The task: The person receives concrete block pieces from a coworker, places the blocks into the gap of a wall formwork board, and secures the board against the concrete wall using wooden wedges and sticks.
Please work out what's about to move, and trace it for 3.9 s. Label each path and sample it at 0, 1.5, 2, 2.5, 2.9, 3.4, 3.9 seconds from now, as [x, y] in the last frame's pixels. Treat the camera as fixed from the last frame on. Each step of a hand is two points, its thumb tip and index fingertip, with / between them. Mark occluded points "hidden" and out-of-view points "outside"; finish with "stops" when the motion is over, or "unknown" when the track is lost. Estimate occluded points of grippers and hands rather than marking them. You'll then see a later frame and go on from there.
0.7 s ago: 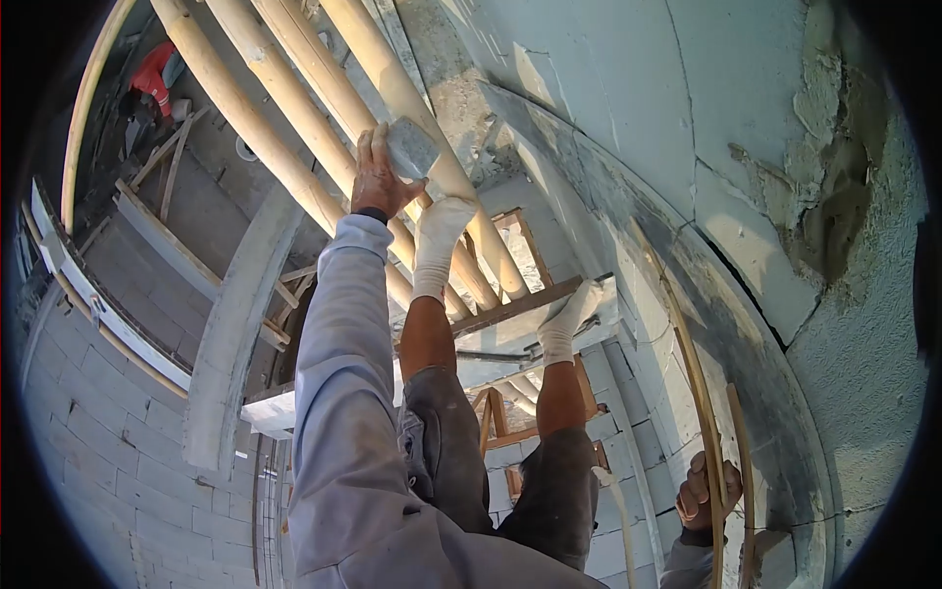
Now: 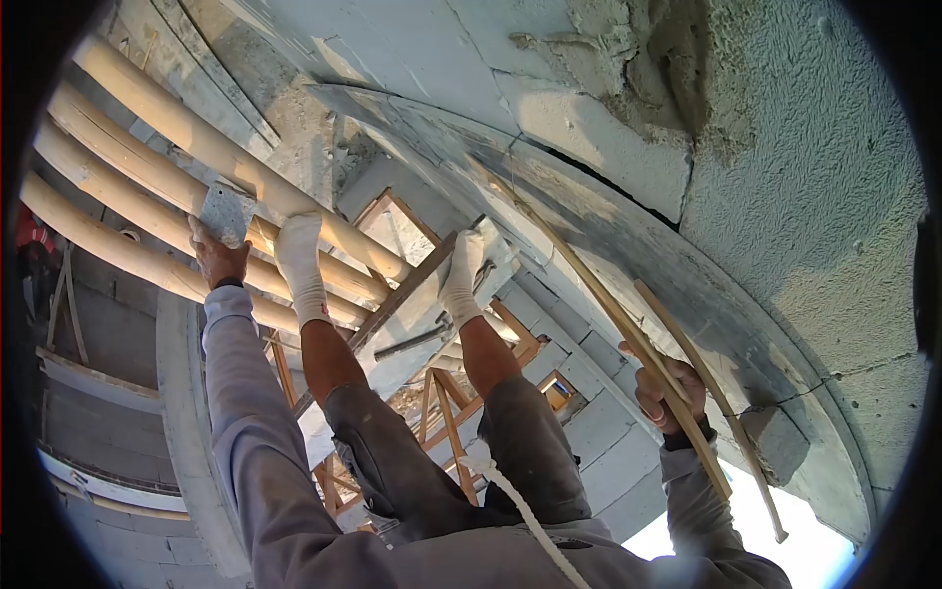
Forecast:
long narrow wooden stick: [649, 361] [642, 422] [622, 422] [610, 429] [603, 439] [598, 443] [599, 447]
flat pale wooden wedge: [536, 224] [619, 306] [623, 306] [622, 302] [622, 281] [639, 295] [634, 272]
left hand: [244, 242]/[191, 216] [609, 273]/[584, 280] [623, 263]/[606, 281] [600, 272]/[616, 274] [611, 253]/[587, 259] [630, 262]/[621, 283] [605, 233]/[628, 259]
right hand: [675, 355]/[630, 350] [638, 419]/[625, 416] [617, 423]/[606, 415] [605, 434]/[595, 425] [599, 441]/[590, 438] [593, 447]/[582, 437] [592, 446]/[580, 436]

